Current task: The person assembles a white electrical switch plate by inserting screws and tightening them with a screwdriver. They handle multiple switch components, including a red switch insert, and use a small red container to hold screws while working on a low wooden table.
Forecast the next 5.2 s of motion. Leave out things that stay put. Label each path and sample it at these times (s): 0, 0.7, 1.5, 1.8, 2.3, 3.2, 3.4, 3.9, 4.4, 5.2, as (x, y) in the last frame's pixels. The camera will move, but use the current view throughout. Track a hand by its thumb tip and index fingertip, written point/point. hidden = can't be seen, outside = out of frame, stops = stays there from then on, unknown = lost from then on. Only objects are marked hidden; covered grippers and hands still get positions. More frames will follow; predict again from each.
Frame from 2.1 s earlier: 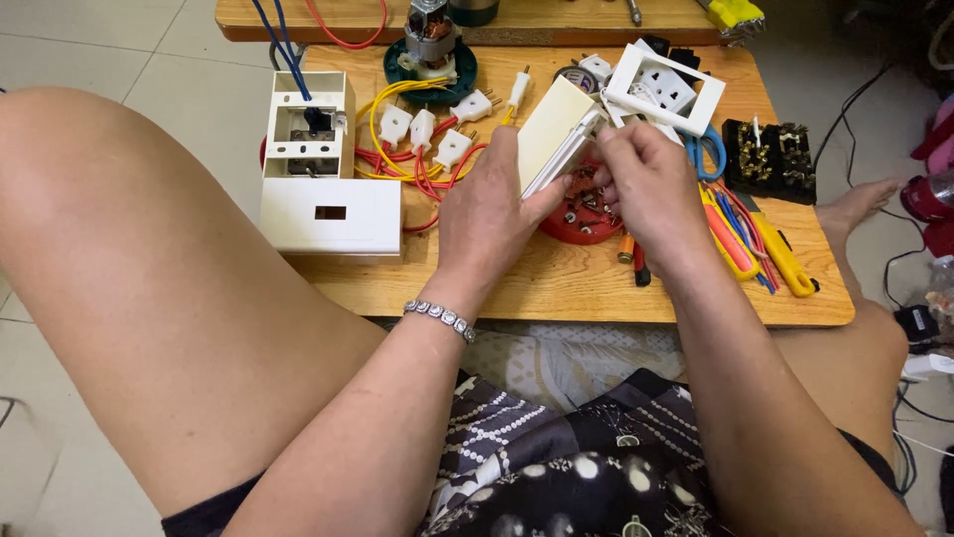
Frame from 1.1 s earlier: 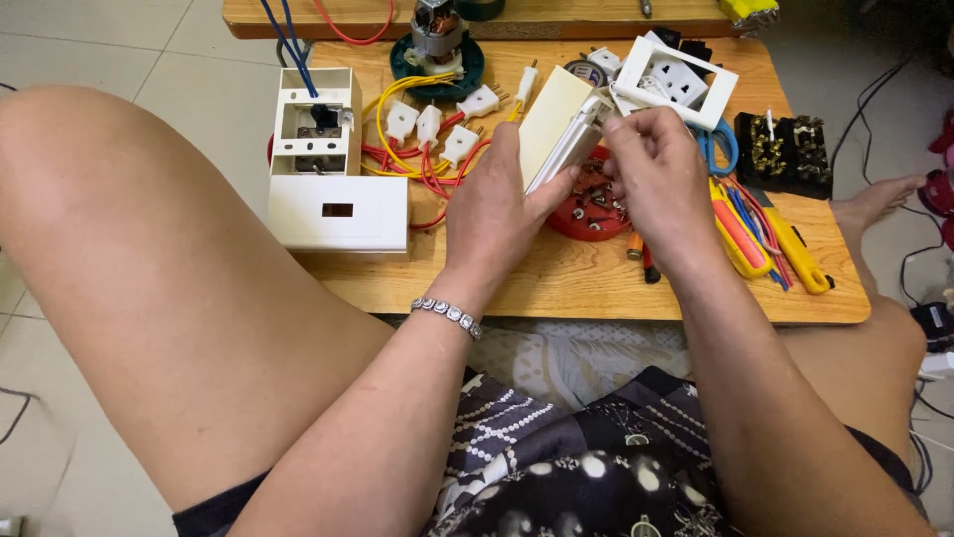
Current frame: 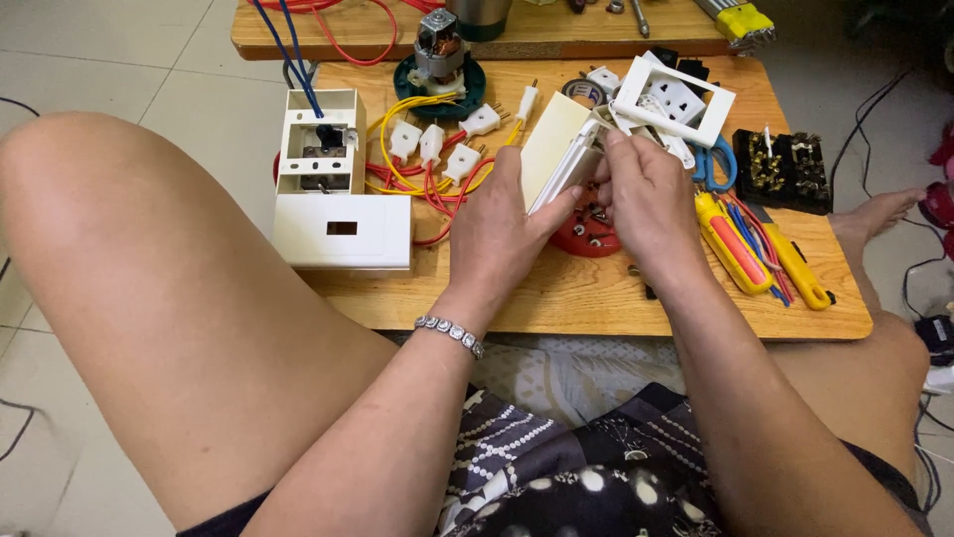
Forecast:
white switch box with faceplate: (560, 155) (558, 156) (552, 155) (555, 153) (562, 164) (571, 173) (571, 174) (554, 162) (555, 163) (540, 181)
left hand: (579, 195)/(526, 183) (577, 194)/(528, 183) (574, 190)/(526, 179) (571, 182)/(524, 178) (553, 161)/(538, 162) (568, 174)/(536, 149) (565, 175)/(533, 152) (552, 152)/(518, 147) (566, 146)/(523, 146) (558, 157)/(528, 150)
right hand: (620, 136)/(596, 176) (621, 130)/(600, 174) (609, 136)/(598, 161) (643, 126)/(621, 139) (614, 136)/(611, 98) (620, 135)/(609, 114) (617, 139)/(605, 114) (568, 166)/(564, 139) (567, 168)/(565, 138) (553, 189)/(549, 148)

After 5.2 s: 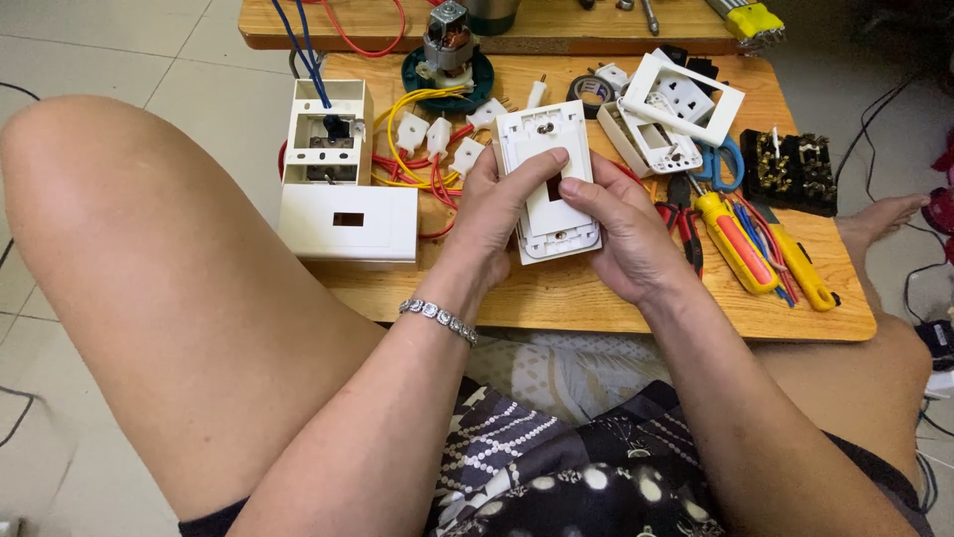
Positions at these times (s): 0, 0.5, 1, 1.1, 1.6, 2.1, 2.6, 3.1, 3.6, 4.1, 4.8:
right hand: (561, 187)/(559, 146) (596, 168)/(569, 143) (580, 174)/(562, 146) stops

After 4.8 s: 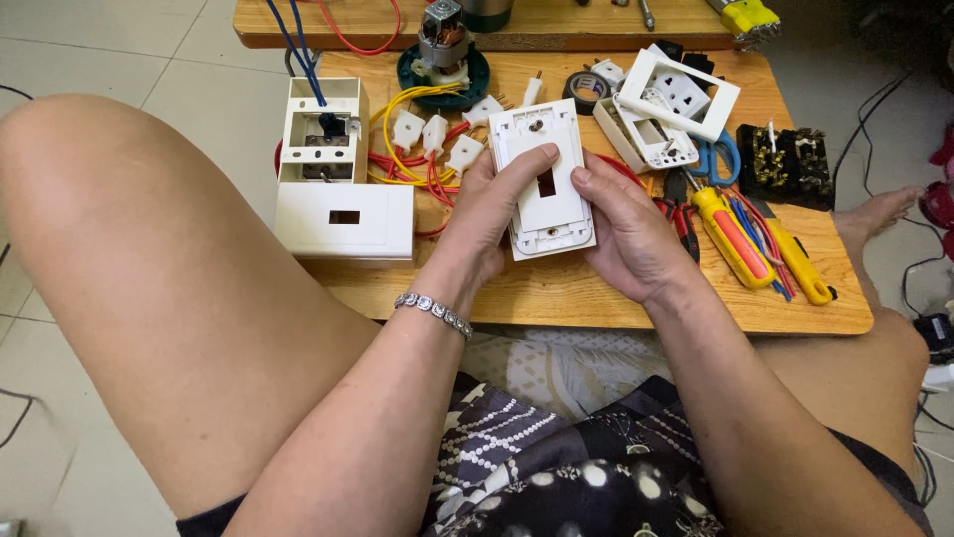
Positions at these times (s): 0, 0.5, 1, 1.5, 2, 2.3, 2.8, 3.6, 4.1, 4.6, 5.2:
left hand: (559, 146)/(535, 151) (559, 148)/(536, 151) (564, 151)/(538, 153) (572, 179)/(530, 164) (564, 182)/(521, 149) stops
right hand: (578, 175)/(561, 141) (581, 176)/(562, 142) (574, 170)/(552, 140) (569, 155)/(581, 155) (580, 146)/(584, 179) (577, 155)/(576, 181) (586, 149)/(576, 179) (585, 148)/(581, 173) (588, 142)/(581, 169) (577, 151)/(582, 166) (578, 154)/(584, 160)

